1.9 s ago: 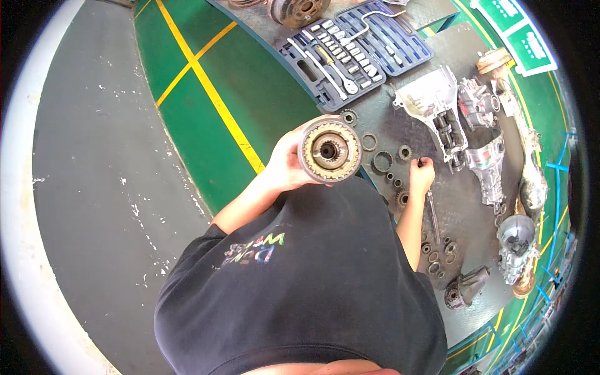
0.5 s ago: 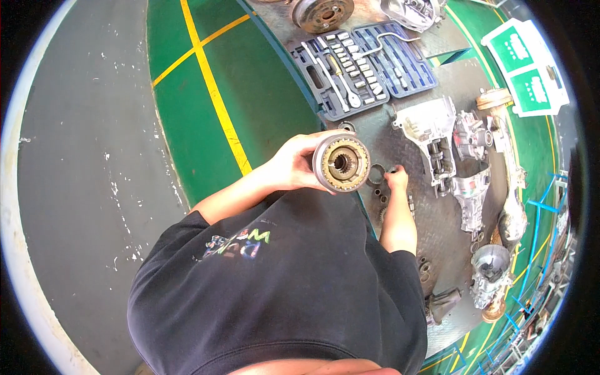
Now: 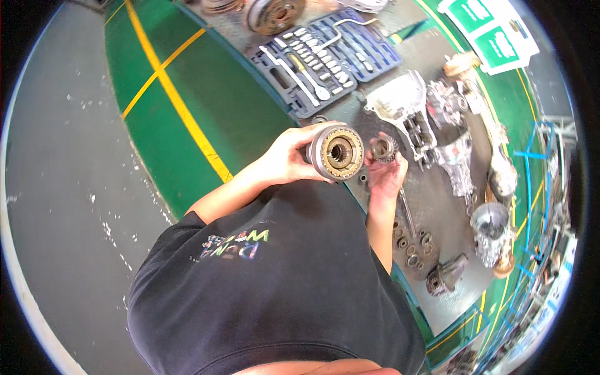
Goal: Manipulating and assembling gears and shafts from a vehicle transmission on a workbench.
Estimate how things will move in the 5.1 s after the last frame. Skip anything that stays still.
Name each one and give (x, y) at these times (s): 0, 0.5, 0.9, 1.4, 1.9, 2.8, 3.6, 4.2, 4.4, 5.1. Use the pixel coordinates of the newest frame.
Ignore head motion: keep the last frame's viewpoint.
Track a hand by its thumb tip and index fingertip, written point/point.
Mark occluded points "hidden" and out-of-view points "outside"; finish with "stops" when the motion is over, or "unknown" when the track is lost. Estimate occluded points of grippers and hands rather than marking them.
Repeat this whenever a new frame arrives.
synchronizer gear assembly with brass ring: (336, 152) (364, 155) (350, 145) (296, 147) (307, 155) (367, 150) (383, 150) (379, 149) stops
steel gear with wide bore: (382, 148) (388, 161) (378, 147) (322, 145) (334, 151) (387, 157) (391, 156) (385, 153) stops
short steel bearing sleeve: hidden hidden hidden hidden (379, 176) (399, 157) (400, 154) (394, 150) stops
left hand: (334, 184)/(344, 127) (365, 188)/(384, 131) (357, 183)/(375, 117) (315, 187)/(328, 114) (323, 195)/(340, 120) (364, 179)/(388, 137) (379, 165)/(397, 147) (378, 165)/(392, 144) stops
right hand: (399, 152)/(383, 135) (366, 177)/(398, 129) (417, 163)/(412, 152) (376, 175)/(376, 172) (379, 179)/(379, 174) (387, 165)/(398, 144) (394, 160)/(407, 150) (392, 154)/(401, 147) stops

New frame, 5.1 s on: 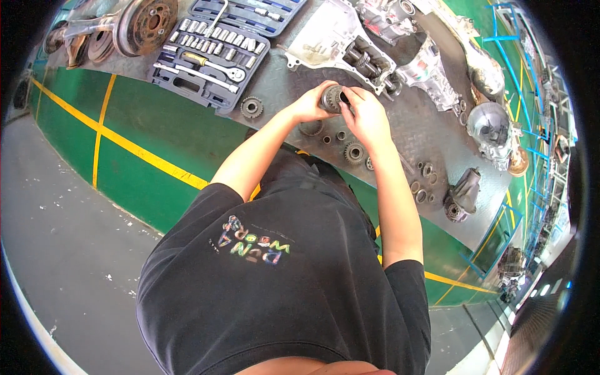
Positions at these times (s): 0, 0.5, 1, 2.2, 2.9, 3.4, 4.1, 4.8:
synchronizer gear assembly with brass ring: (325, 98) (327, 100) (327, 100) (317, 101) (312, 107) (321, 102) (330, 102) (332, 102)
steel gear with wide bore: (334, 98) (336, 100) (336, 101) (326, 101) (321, 107) (331, 102) (338, 102) (340, 102)
short steel bearing sleeve: (343, 97) (344, 99) (343, 101) (327, 101) (322, 107) hidden hidden hidden
long splined steel shaft: (405, 157) hidden hidden (382, 145) (396, 148) (419, 124) (383, 96) (372, 96)
left hand: (338, 116)/(339, 85) (339, 117)/(340, 87) (339, 118)/(341, 86) (330, 118)/(327, 87) (326, 123)/(325, 95) (333, 119)/(333, 92) (338, 119)/(339, 89) (338, 120)/(341, 90)
right hand: (343, 104)/(345, 90) (347, 107)/(344, 91) (347, 112)/(345, 90) (391, 147)/(384, 151) (419, 148)/(413, 148) (461, 118)/(452, 126) (379, 75)/(378, 82) (414, 70)/(407, 95)

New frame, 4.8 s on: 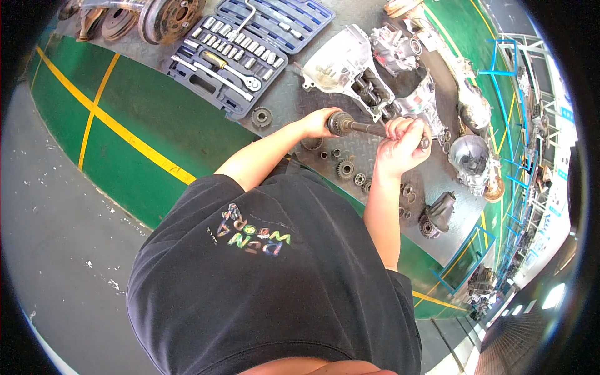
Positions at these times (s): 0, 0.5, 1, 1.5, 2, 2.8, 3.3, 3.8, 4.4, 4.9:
long splined steel shaft: (377, 130) (384, 126) (387, 130) (384, 132) (380, 140) (378, 133) (377, 127) (381, 128) (382, 128) (380, 104)
left hand: (337, 139)/(344, 113) (342, 138)/(347, 110) (351, 132)/(350, 113) (347, 137)/(350, 112) (345, 140)/(353, 115) (345, 137)/(350, 113) (344, 138)/(349, 109) (335, 137)/(345, 109) (334, 136)/(345, 106) (350, 128)/(358, 97)
right hand: (415, 119)/(406, 136) (425, 115)/(418, 131) (434, 123)/(425, 139) (432, 129)/(424, 143) (416, 137)/(410, 142) (412, 122)/(405, 137) (412, 113)/(405, 132) (414, 111)/(407, 127) (408, 108)/(400, 114) (390, 95)/(381, 105)

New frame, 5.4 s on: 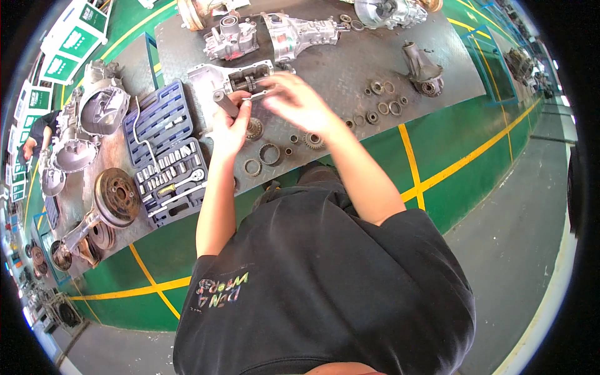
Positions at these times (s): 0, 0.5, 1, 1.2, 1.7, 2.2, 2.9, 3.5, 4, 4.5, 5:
long splined steel shaft: (231, 107) (227, 128) (229, 134) (231, 132) (238, 126) (242, 125) (232, 127) (224, 126) (230, 124) (239, 128) (241, 117)
dark steel spacer sleeve: (367, 92) (366, 94) (365, 95) (363, 101) (361, 109) (328, 99) (220, 117) (242, 132) (248, 131) stops
steel gear with cone hub: (377, 87) (377, 87) (377, 87) (377, 87) (377, 87) (377, 87) (377, 87) (377, 87) (377, 87) (375, 90) (357, 79)
left hand: (247, 105)/(246, 96) (205, 114)/(212, 118) (211, 120)/(216, 129) (207, 120)/(213, 128) (216, 111)/(220, 120) (236, 113)/(232, 110) (230, 117)/(205, 92) (208, 99)/(217, 97) (200, 111)/(205, 111) (197, 131)/(200, 138) (206, 123)/(213, 111)
right hand: (269, 105)/(267, 85) (364, 112)/(366, 95) (368, 99)/(366, 92) (366, 106)/(365, 102) (357, 114)/(361, 108) (322, 108)/(318, 96) (227, 127)/(218, 108) (255, 134)/(247, 116) (289, 121)/(287, 111) (375, 97)/(374, 83) (347, 88)/(347, 75)

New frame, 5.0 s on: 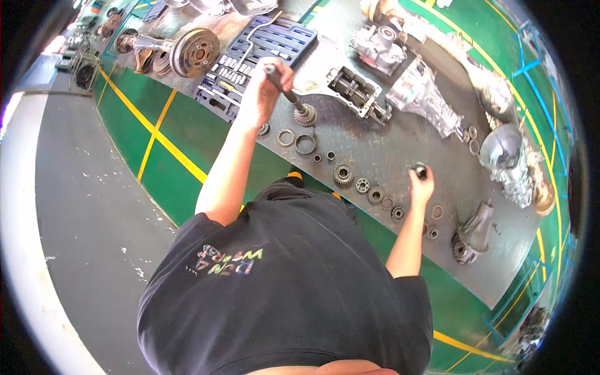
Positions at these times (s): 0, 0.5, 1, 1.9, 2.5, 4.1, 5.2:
long splined steel shaft: (288, 92) (289, 86) (291, 88) (289, 87) (291, 90) (294, 87) (297, 81)
steel gear with cone hub: (420, 172) (272, 65) (292, 86) (302, 110) (302, 114) (300, 113) (292, 112)
left hand: (260, 71)/(278, 70) (256, 65)/(295, 46) (307, 82)/(311, 65) (292, 76)/(301, 77) (294, 78)/(302, 81) (298, 74)/(307, 77) (301, 62)/(315, 58)
right hand: (408, 169)/(419, 162) (283, 84)/(300, 45) (295, 99)/(310, 70) (299, 119)/(313, 103) (300, 124)/(309, 98) (302, 123)/(306, 100) (300, 118)/(301, 94)

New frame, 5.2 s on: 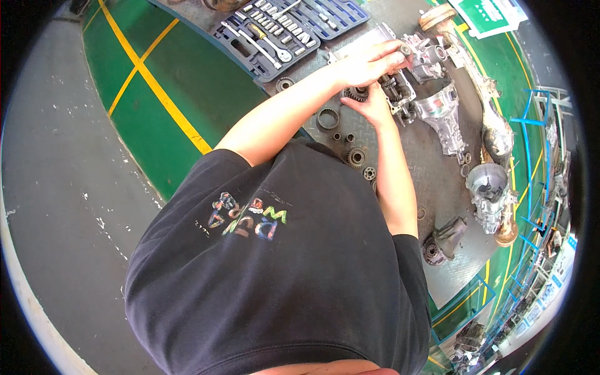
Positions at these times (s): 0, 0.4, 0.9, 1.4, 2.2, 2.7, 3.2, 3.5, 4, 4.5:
long splined steel shaft: (382, 69) (384, 70) (381, 79) (381, 82) (389, 77) (385, 79) (383, 79) (386, 79) (391, 83) (390, 87)
brass synchronizer ring: (421, 214) (421, 214) (421, 214) (423, 214) (412, 192) (388, 65) (359, 95) (364, 96) stops
left hand: (400, 57)/(408, 59) (403, 63)/(410, 65) (401, 66)/(403, 59) (378, 50)/(377, 53) (386, 62)/(393, 52) (380, 48)/(400, 51) (356, 84)/(361, 73) (361, 113)/(368, 85) (355, 106)/(366, 84) (291, 104)/(284, 101)
right hand: (349, 97)/(358, 75) (348, 98)/(356, 77) (347, 106)/(370, 87) (408, 210)/(416, 213) (413, 185)/(410, 183) (387, 77)/(412, 55) (391, 71)/(398, 66) (393, 71)/(399, 65) (404, 74)/(408, 71) (405, 80)/(408, 74)

